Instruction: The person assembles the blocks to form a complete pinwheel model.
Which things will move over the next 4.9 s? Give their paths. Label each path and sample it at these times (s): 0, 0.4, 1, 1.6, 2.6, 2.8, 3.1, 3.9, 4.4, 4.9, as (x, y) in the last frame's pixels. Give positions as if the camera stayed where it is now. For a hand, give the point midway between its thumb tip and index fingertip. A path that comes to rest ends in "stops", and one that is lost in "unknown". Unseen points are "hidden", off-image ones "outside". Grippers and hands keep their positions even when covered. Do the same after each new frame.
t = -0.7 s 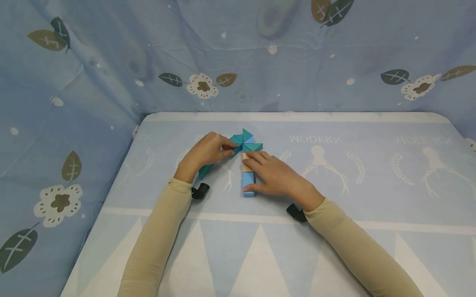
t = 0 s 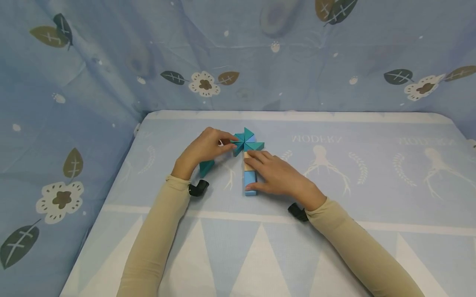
teal triangular block: (206, 167) (206, 167) (206, 167) (206, 167) (206, 166) (208, 166) (217, 163) (228, 161) (233, 160) (236, 158)
left hand: (235, 146) (234, 149) (235, 149) (234, 144) (202, 168) (204, 167) (212, 166) (221, 166) (226, 165) (232, 163)

